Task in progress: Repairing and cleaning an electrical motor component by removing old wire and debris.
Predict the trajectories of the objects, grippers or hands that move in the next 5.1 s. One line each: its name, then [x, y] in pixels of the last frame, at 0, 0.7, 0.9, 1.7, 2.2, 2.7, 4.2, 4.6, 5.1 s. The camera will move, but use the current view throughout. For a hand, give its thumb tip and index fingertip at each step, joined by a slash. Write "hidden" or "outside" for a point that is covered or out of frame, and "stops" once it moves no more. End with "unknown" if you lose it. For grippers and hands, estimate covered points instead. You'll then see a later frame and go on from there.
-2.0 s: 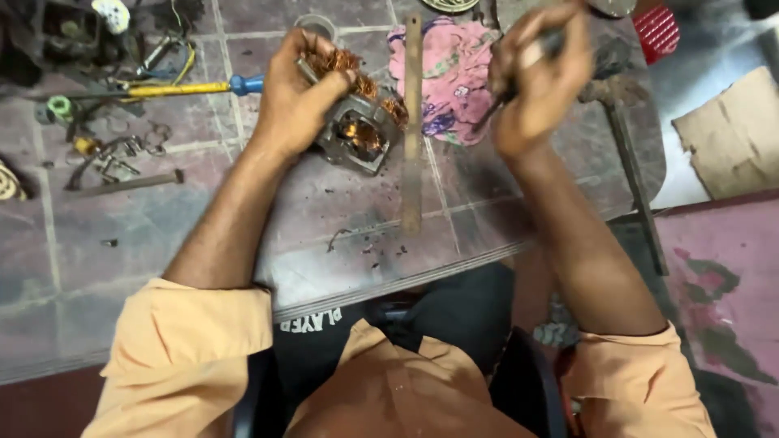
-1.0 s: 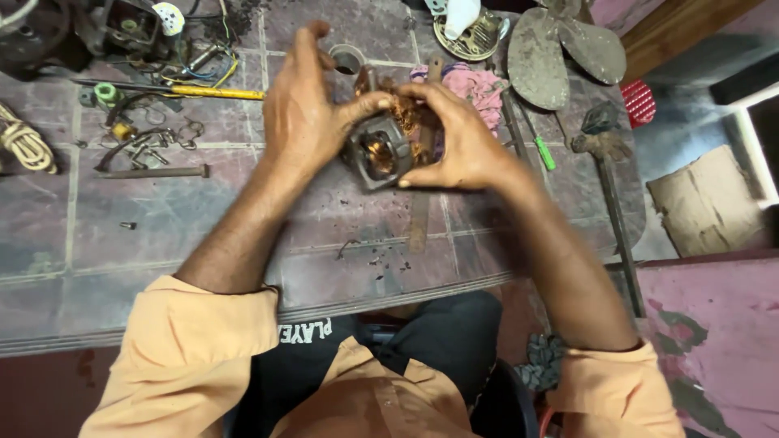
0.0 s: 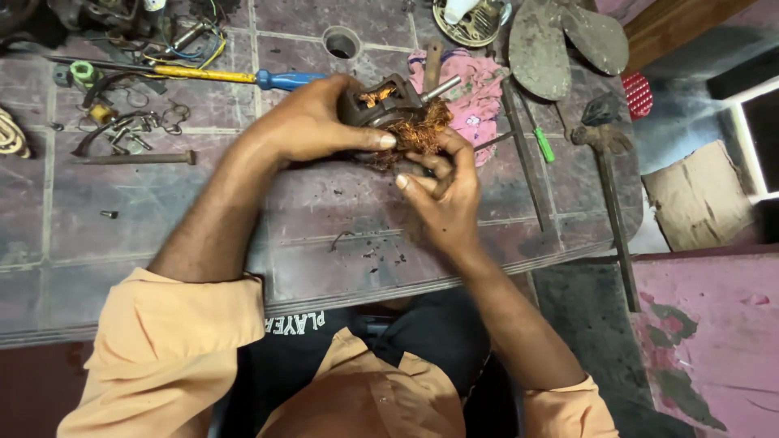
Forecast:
electric motor with copper windings: [387, 112] [374, 117] [379, 113] [377, 119] [383, 131] [383, 131] [377, 99] [363, 95] [384, 114]
long yellow screwdriver with blue handle: [198, 74] [198, 74] [198, 74] [255, 17] [559, 208] [510, 216] [408, 208] [441, 209] [433, 179]
left hand: [386, 149]/[362, 104] [391, 164]/[359, 70] [395, 153]/[365, 71] [390, 155]/[346, 72] [393, 168]/[372, 92] [391, 169]/[376, 88] [399, 124]/[357, 68] [384, 125]/[352, 62] [402, 154]/[348, 47]
right hand: [402, 181]/[436, 136] [423, 198]/[420, 168] [448, 133]/[456, 146] [373, 31]/outside [605, 269]/[609, 230] [558, 268]/[557, 238] [419, 277]/[418, 247] [461, 269]/[464, 242] [449, 250]/[461, 214]

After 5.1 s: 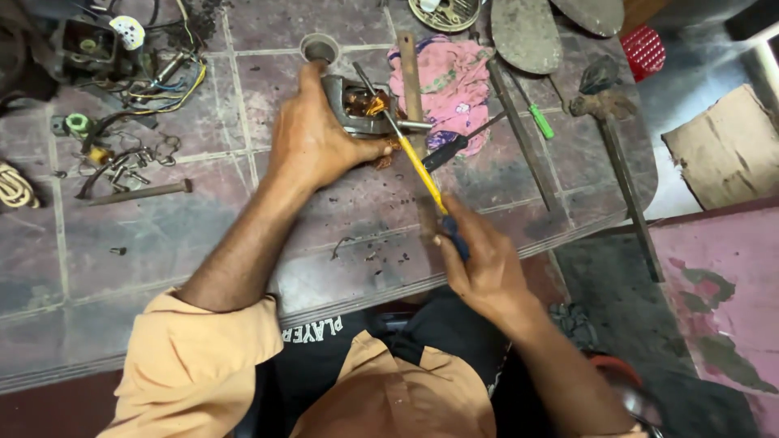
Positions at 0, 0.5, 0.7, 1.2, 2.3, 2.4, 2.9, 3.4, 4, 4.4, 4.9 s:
electric motor with copper windings: [363, 109] [371, 118] [389, 125] [379, 121] [376, 122] [373, 118] [373, 112] [374, 119] [366, 113] [358, 107] [360, 105]
long yellow screwdriver with blue handle: [417, 165] [460, 149] [507, 125] [484, 188] [448, 34] [437, 27] [476, 205] [472, 220] [429, 229] [388, 228] [433, 210]
left hand: [387, 146]/[316, 51] [379, 149]/[345, 79] [386, 162]/[367, 84] [394, 170]/[359, 75] [396, 155]/[363, 84] [401, 152]/[358, 82] [402, 144]/[342, 81] [408, 164]/[355, 95] [397, 143]/[343, 90] [392, 138]/[332, 89] [393, 132]/[329, 85]
right hand: [448, 233]/[453, 195] [524, 207]/[492, 155] [577, 185]/[543, 135] [516, 255]/[511, 218] [405, 86]/[411, 76] [406, 90]/[415, 76] [528, 257]/[529, 229] [534, 286]/[524, 260] [458, 304]/[453, 263] [391, 307]/[401, 269] [472, 281]/[467, 244]

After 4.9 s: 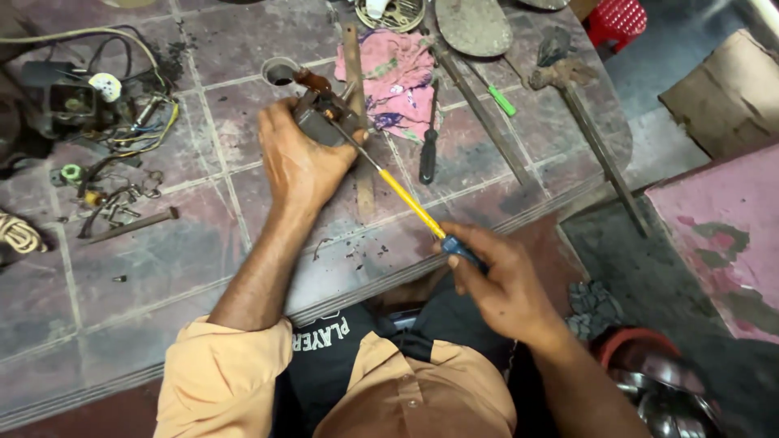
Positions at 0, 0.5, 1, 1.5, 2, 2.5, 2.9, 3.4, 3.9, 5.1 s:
electric motor with copper windings: [326, 116] [327, 131] [324, 125] [319, 122] [317, 115] [312, 104] [315, 103] [332, 111] [339, 125] [340, 126]
long yellow screwdriver with blue handle: [407, 198] [407, 204] [376, 208] [334, 214] [420, 169] [407, 159] [397, 135] [371, 133] [305, 40] [435, 91]
left hand: [361, 135]/[296, 103] [362, 171]/[300, 90] [295, 96]/[287, 92] [293, 95]/[273, 95] [351, 125]/[285, 89] [345, 117]/[286, 87] [348, 119]/[290, 81] [357, 124]/[300, 79] [362, 152]/[315, 80] [366, 162]/[313, 92]
right hand: [454, 259]/[444, 225] [453, 260]/[439, 225] [396, 269]/[395, 233] [334, 286]/[348, 235] [477, 211]/[474, 187] [458, 208]/[463, 182] [532, 179]/[521, 203] [447, 212]/[440, 210] [469, 25]/[457, 59] [575, 113]/[530, 150]

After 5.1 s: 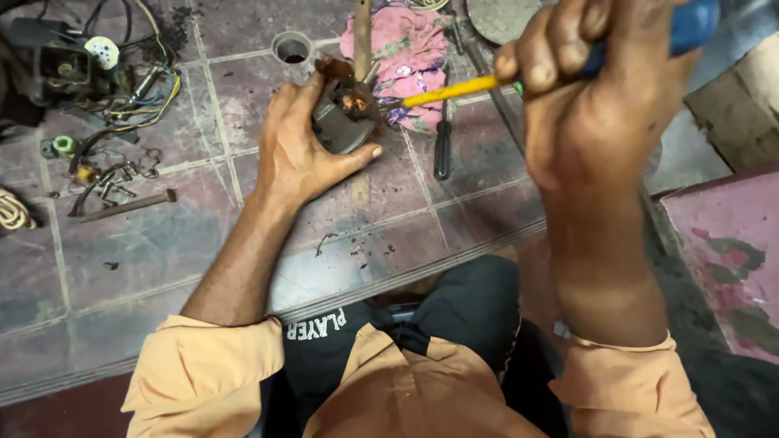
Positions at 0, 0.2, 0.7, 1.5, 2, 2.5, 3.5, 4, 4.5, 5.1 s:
electric motor with copper windings: [346, 114] [341, 118] [340, 117] [331, 102] [332, 107] [338, 108] [329, 99] [331, 106] [334, 113] [339, 119]
long yellow screwdriver with blue handle: [456, 90] [378, 182] [358, 215] [381, 170] [396, 149] [382, 195] [344, 176] [321, 77] [404, 31] [451, 78]
left hand: [371, 155]/[319, 74] [367, 154]/[316, 79] [365, 149]/[323, 86] [365, 138]/[306, 68] [371, 145]/[304, 64] [371, 147]/[308, 69] [361, 130]/[298, 70] [367, 114]/[341, 84] [355, 153]/[317, 77] [351, 164]/[328, 85]
right hand: [620, 132]/[558, 167] [424, 268]/[423, 255] [322, 374]/[345, 323] [452, 277]/[435, 249] [542, 206]/[506, 199] [432, 327]/[420, 291] [294, 318]/[320, 279] [269, 73]/[329, 67] outside [503, 154]/[482, 137]

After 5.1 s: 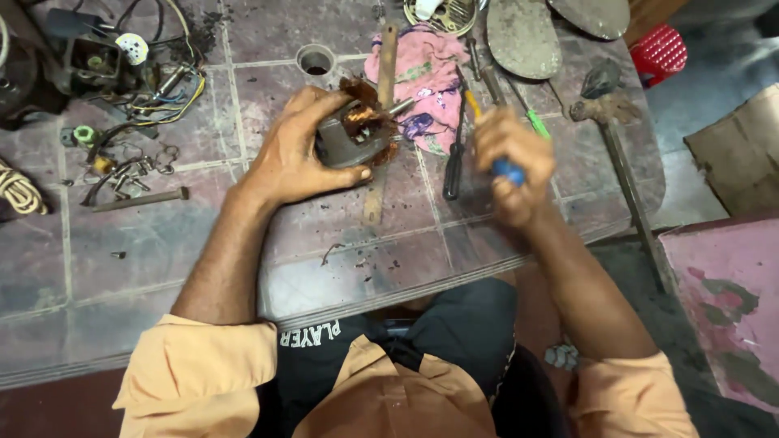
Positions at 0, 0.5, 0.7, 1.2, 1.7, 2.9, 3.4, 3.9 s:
electric motor with copper windings: [355, 131] [356, 130] [361, 133] [340, 103] [322, 90] [347, 121] [337, 126] [320, 127]
long yellow screwdriver with blue handle: [475, 109] [458, 110] stops
left hand: [362, 176]/[348, 97] [362, 172]/[350, 88] [360, 171]/[358, 78] [315, 135]/[313, 72] [331, 113]/[282, 49] [335, 143]/[332, 108] [318, 122]/[313, 84] [296, 90]/[294, 63]
right hand: [516, 184]/[495, 164] [460, 162]/[460, 137] [417, 91]/[412, 35] [387, 124]/[369, 71] [337, 218]/[333, 199] [352, 122]/[333, 93] [340, 118]/[329, 100] [338, 120]/[326, 97]

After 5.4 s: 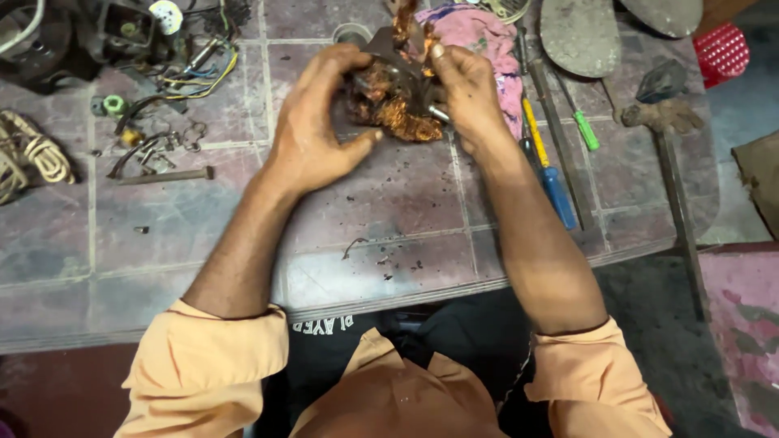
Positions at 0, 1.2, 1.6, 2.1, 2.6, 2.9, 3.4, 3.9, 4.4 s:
electric motor with copper windings: [389, 88] [398, 94] [399, 96] [395, 97] [384, 96] [379, 94] [372, 95] stops
left hand: [373, 131]/[363, 56] [385, 102]/[390, 83] [382, 104]/[381, 91] [375, 113]/[377, 86] [342, 118]/[356, 64] [336, 101]/[344, 60] [301, 69]/[316, 68] [294, 68]/[309, 73] [297, 69]/[312, 73]
right hand: [435, 47]/[421, 67] [420, 71]/[420, 64] [422, 70]/[430, 65] [419, 72]/[429, 63] [456, 48]/[444, 46] [459, 50]/[460, 43] [453, 48]/[454, 47] [458, 48]/[457, 43] [464, 35]/[457, 41]

